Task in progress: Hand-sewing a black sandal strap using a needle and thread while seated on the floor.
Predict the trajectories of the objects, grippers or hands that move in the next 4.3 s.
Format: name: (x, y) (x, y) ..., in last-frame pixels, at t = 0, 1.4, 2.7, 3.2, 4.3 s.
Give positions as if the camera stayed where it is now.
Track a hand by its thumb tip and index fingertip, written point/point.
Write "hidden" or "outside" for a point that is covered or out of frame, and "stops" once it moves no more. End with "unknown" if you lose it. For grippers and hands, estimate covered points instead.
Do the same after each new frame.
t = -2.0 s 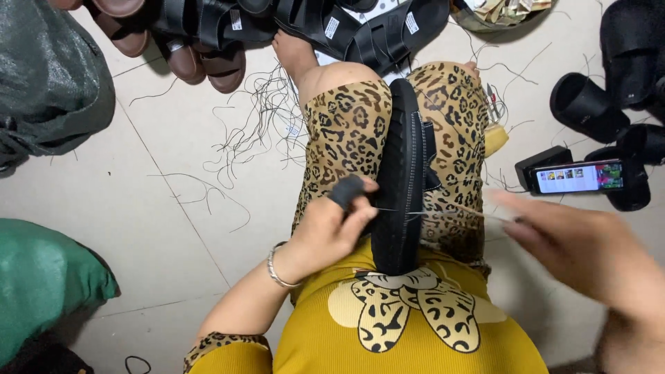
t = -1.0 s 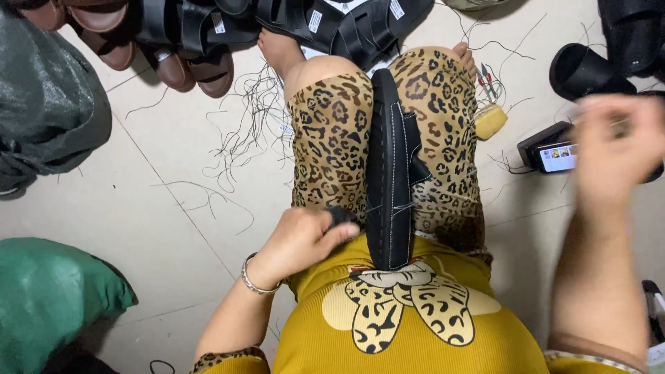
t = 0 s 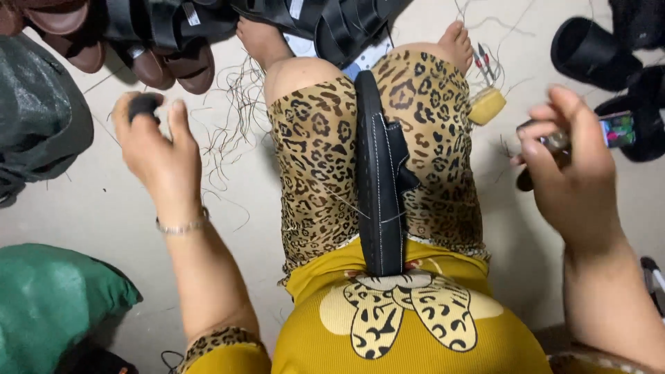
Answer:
sewing awl with metal needle: (551, 143) (401, 212) (506, 188) (600, 123) (584, 129)
thin sewing thread: (387, 219) (360, 214) (396, 203) (368, 196) (392, 211)
left hand: (186, 102)/(174, 104) (354, 219)/(358, 210) (286, 171)/(286, 163) (323, 208)/(312, 201) (267, 184)/(266, 168)
right hand: (516, 143)/(535, 100) (399, 220)/(401, 196) (462, 201)/(464, 195) (588, 132)/(599, 102) (561, 129)/(590, 84)

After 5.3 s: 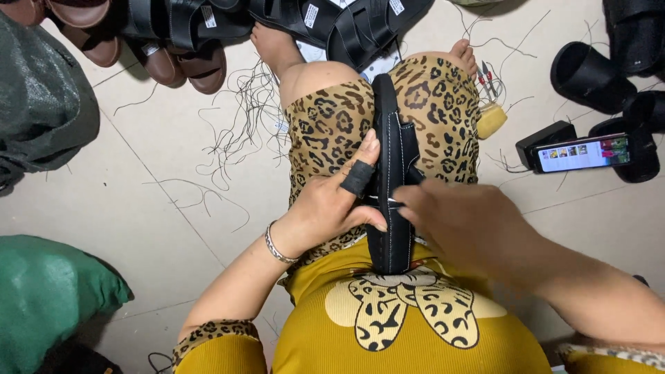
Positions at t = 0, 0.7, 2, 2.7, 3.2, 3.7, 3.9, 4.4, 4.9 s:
sewing awl with metal needle: (398, 204) hidden (408, 203) (460, 215) (403, 224) (412, 205) (409, 205) (447, 187) (482, 171)
thin sewing thread: (376, 203) (372, 209) (369, 203) (388, 195) hidden hidden hidden hidden (392, 198)
left hand: (387, 225)/(373, 142) (357, 202)/(352, 186) (359, 209)/(362, 203) (372, 228)/(374, 213) (392, 276)/(387, 272) (383, 252)/(374, 249) (383, 250)/(377, 247) (379, 228)/(378, 224) (356, 218)/(355, 215)
right hand: (414, 222)/(409, 197) (515, 200)/(496, 176) (407, 210)/(402, 173) (447, 224)/(439, 231) (385, 229)/(369, 220) (394, 219)/(371, 207) (385, 218)/(362, 205) (404, 204)/(382, 201) (433, 233)/(413, 228)

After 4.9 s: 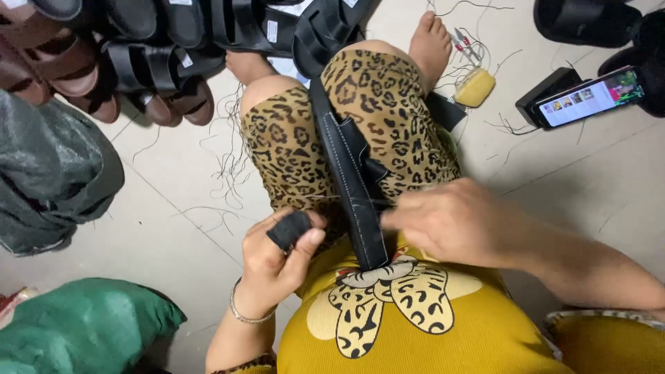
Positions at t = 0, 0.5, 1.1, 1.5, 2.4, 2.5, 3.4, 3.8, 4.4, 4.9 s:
sewing awl with metal needle: (446, 156) (479, 134) hidden hidden (409, 184) (412, 186) hidden hidden (378, 193) (433, 188)
thin sewing thread: (359, 202) (357, 196) (364, 198) (363, 194) (352, 198) (352, 198) (349, 203) (348, 201) (339, 201) (357, 195)
left hand: (322, 229)/(320, 226) (269, 196)/(266, 189) (347, 251)/(352, 229) (344, 231)/(315, 256) (360, 219)/(333, 139) (363, 216)/(335, 139) (332, 201)/(330, 186) (338, 205)/(327, 183) (334, 206)/(301, 171) (338, 208)/(343, 216)
right hand: (406, 228)/(386, 226) (464, 122)/(460, 131) (403, 204)/(392, 183) (412, 165)/(413, 194) (414, 217)/(370, 191) (420, 232)/(375, 187) (463, 177)/(432, 153) (407, 205)/(370, 191) (374, 200)/(368, 177) (420, 208)/(409, 193)

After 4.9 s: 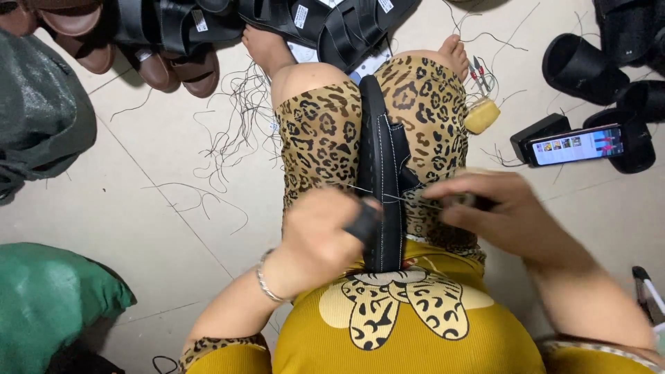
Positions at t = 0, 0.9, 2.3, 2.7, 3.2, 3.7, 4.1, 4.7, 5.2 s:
sewing awl with metal needle: (462, 201) (626, 60) (443, 183) (430, 181) (414, 179) (480, 192) (459, 198) (403, 197) (514, 153)
thin sewing thread: (384, 195) (368, 190) (382, 181) (382, 181) (367, 185) (373, 178) (384, 180) (367, 179) (404, 180)
left hand: (368, 205)/(370, 213) (322, 226)/(319, 236) (384, 210)/(375, 128) (387, 204)/(373, 128) (334, 198)/(342, 193) (339, 175)/(332, 153) (329, 176)/(322, 154) (336, 183)/(334, 168) (350, 201)/(337, 191)
right hand: (447, 218)/(435, 202) (594, 52)/(601, 33) (439, 210)/(406, 186) (430, 214)/(403, 179) (409, 191)/(404, 165) (468, 217)/(450, 191) (429, 227)/(422, 202) (410, 177)/(406, 172) (509, 135)/(510, 109)

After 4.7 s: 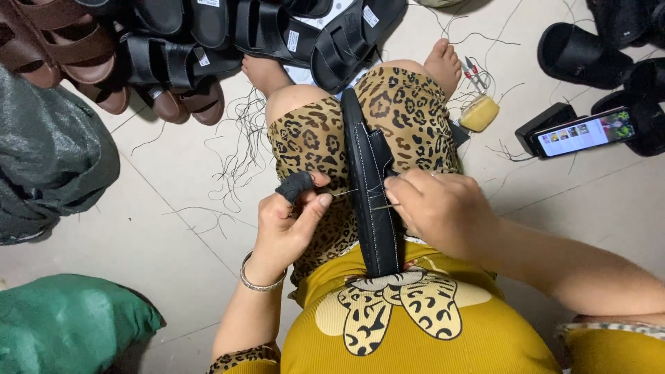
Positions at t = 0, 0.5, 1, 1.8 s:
sewing awl with metal needle: (393, 206) (497, 156) (487, 159) (471, 163)
thin sewing thread: (351, 191) (385, 191) (348, 197) (378, 184)
left hand: (325, 196)/(322, 181) (339, 214)/(326, 205) (333, 206)/(316, 210) (326, 196)/(308, 145)
right hand: (398, 186)/(394, 180) (491, 138)/(488, 114) (382, 236)/(374, 233) (452, 182)/(430, 152)

